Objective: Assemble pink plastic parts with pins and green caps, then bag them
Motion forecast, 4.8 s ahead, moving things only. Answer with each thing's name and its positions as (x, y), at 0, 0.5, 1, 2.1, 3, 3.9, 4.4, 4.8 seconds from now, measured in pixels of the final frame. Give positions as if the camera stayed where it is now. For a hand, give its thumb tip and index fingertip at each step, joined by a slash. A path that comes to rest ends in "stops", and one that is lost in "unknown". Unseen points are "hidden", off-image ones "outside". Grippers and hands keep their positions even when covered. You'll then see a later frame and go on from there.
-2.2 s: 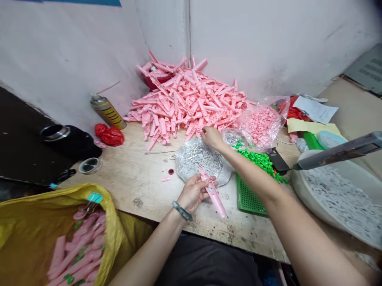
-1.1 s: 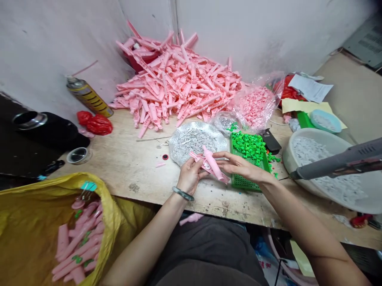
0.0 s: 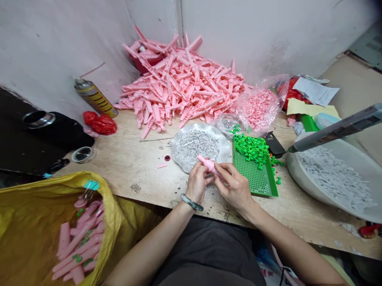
gray electric screwdriver: (337, 130) (337, 130) (337, 130) (337, 130) (337, 130) (337, 130) (374, 163) (344, 165)
pink plastic shell half: (211, 170) (211, 166) (210, 159) (207, 160) (223, 178) (224, 178) (237, 193) (242, 195)
pink plastic shell half: (211, 167) (211, 162) (210, 157) (208, 157) (223, 176) (223, 176) (237, 192) (242, 194)
small pink end cap: hidden hidden hidden (232, 164) (227, 202) (224, 206) (236, 223) (237, 222)
small green plastic cap: hidden hidden hidden hidden (230, 169) (232, 180) (245, 198) (252, 197)
left hand: (210, 166)/(211, 159) (208, 159)/(205, 155) (201, 148)/(202, 151) (217, 158)/(201, 152) (222, 160)/(226, 165) (230, 167)/(227, 169) (256, 190)/(244, 182) (256, 183)/(251, 187)
right hand: (218, 178)/(212, 163) (216, 174)/(213, 171) (256, 121)/(254, 120) (235, 167)/(229, 162) (232, 176)/(231, 173) (238, 190)/(231, 181) (326, 164)/(308, 156) (291, 159)/(291, 165)

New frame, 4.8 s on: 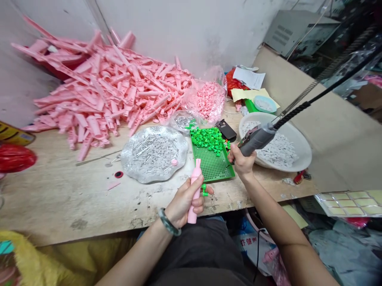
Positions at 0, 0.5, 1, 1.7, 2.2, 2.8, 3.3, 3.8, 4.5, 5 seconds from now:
gray electric screwdriver: (255, 141) (258, 143) (278, 176) (247, 195) (239, 118) (227, 130) stops
pink plastic shell half: (195, 191) (197, 189) (200, 191) (185, 195) hidden hidden hidden hidden hidden hidden
pink plastic shell half: (195, 191) (197, 188) (200, 189) (186, 194) hidden hidden hidden hidden hidden hidden
small pink end cap: (192, 222) (194, 218) (200, 221) (180, 226) hidden hidden hidden hidden hidden hidden
pink plastic shell half: hidden hidden hidden hidden hidden hidden (164, 158) (170, 182) (156, 186) (166, 180)
left hand: (204, 176)/(204, 180) (199, 170)/(207, 177) (195, 171)/(205, 180) (186, 173)/(196, 183) (5, 235)/(2, 216) (117, 95)/(120, 95) (149, 144)/(156, 148) (171, 173)/(178, 173) (158, 177)/(165, 179) (153, 172)/(163, 172)
right hand: (231, 144)/(235, 149) (234, 145)/(238, 151) (224, 183)/(232, 186) (197, 200)/(205, 194) (220, 140)/(252, 122) (177, 123)/(177, 125) (164, 141)/(165, 142) (179, 181)/(174, 182) (162, 186)/(163, 189) (169, 167)/(169, 169)

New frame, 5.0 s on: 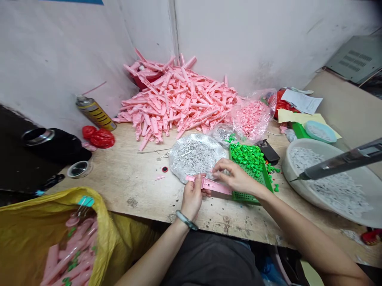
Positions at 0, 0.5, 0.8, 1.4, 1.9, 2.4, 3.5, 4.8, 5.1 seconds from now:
pink plastic shell half: (209, 184) (209, 187) (211, 189) (212, 189) (219, 194) (213, 186) (211, 186) (210, 193) (206, 192)
left hand: (202, 174)/(206, 176) (209, 179)/(211, 179) (210, 181)/(212, 181) (212, 181)/(213, 181) (215, 182)/(216, 185) (212, 178)/(214, 180) (212, 178)/(214, 178) (216, 185)/(213, 173) (209, 178)/(208, 171)
right hand: (214, 173)/(213, 175) (218, 188)/(217, 193) (221, 189)/(219, 196) (223, 189)/(222, 194) (230, 164)/(228, 166) (222, 182)/(220, 182) (221, 196)/(213, 195) (210, 175)/(211, 177) (202, 171)/(202, 169)

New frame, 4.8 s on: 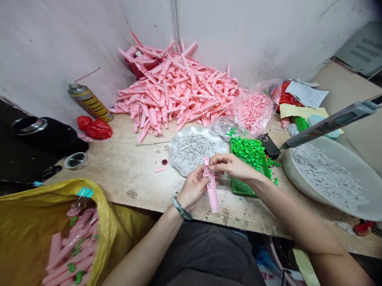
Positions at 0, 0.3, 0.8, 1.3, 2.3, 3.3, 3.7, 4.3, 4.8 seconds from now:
small pink end cap: (212, 164) (212, 164) (212, 164) (212, 164) (212, 164) (212, 164) (213, 165) (225, 170) (228, 171)
pink plastic shell half: (211, 185) (206, 184) (209, 183) (202, 171) (210, 174) (208, 177) (189, 168) (195, 166) (198, 167)
pink plastic shell half: hidden hidden hidden (202, 138) (213, 170) (208, 174) (189, 166) (195, 164) (198, 164)
left hand: (216, 178)/(214, 166) (210, 170)/(208, 164) (205, 171)/(204, 167) (198, 163)/(194, 160) (211, 170)/(207, 166) (203, 167)/(200, 165) (175, 160)/(178, 160) (197, 162)/(186, 159) (199, 163)/(187, 157)
right hand: (211, 168)/(211, 169) (203, 164)/(202, 162) (189, 109)/(183, 106) (192, 125)/(182, 122) (217, 178)/(213, 164) (213, 186)/(213, 187) (213, 164)/(212, 160) (227, 175)/(226, 168) (231, 176)/(226, 169)

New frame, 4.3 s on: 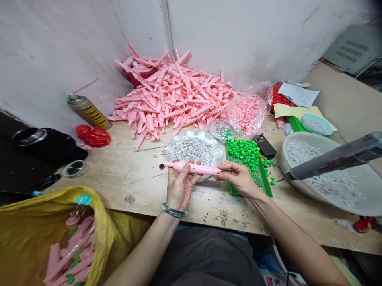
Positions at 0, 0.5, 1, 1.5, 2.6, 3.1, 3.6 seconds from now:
small pink end cap: (219, 172) (222, 172) (223, 176) (226, 212) (220, 205) hidden hidden
pink plastic shell half: (190, 169) (192, 170) (193, 171) (217, 185) (215, 180) (212, 178) (211, 179)
pink plastic shell half: (190, 167) (192, 167) (193, 169) (218, 183) (214, 179) (212, 177) (211, 178)
small green plastic cap: hidden hidden hidden hidden (222, 175) (223, 187) (222, 189)
left hand: (191, 165)/(181, 163) (193, 166)/(181, 161) (193, 168)/(180, 161) (214, 174)/(216, 169) (211, 165)/(215, 168) (217, 175)/(216, 170) (214, 175)/(214, 174)
right hand: (221, 177)/(220, 170) (224, 177)/(220, 170) (223, 181)/(221, 174) (241, 151)/(244, 151) (224, 179)/(221, 174) (222, 183)/(220, 180) (221, 184)/(219, 182)

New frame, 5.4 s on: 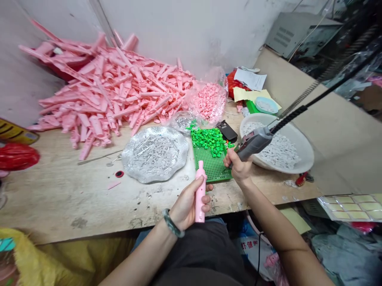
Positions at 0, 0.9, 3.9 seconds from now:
gray electric screwdriver: (252, 145) (295, 158) (271, 115)
left hand: (204, 177)/(206, 180) (197, 169)/(208, 177) (158, 116)/(160, 116)
right hand: (228, 149)/(229, 156) (243, 164)/(245, 171) (173, 121)/(173, 123)

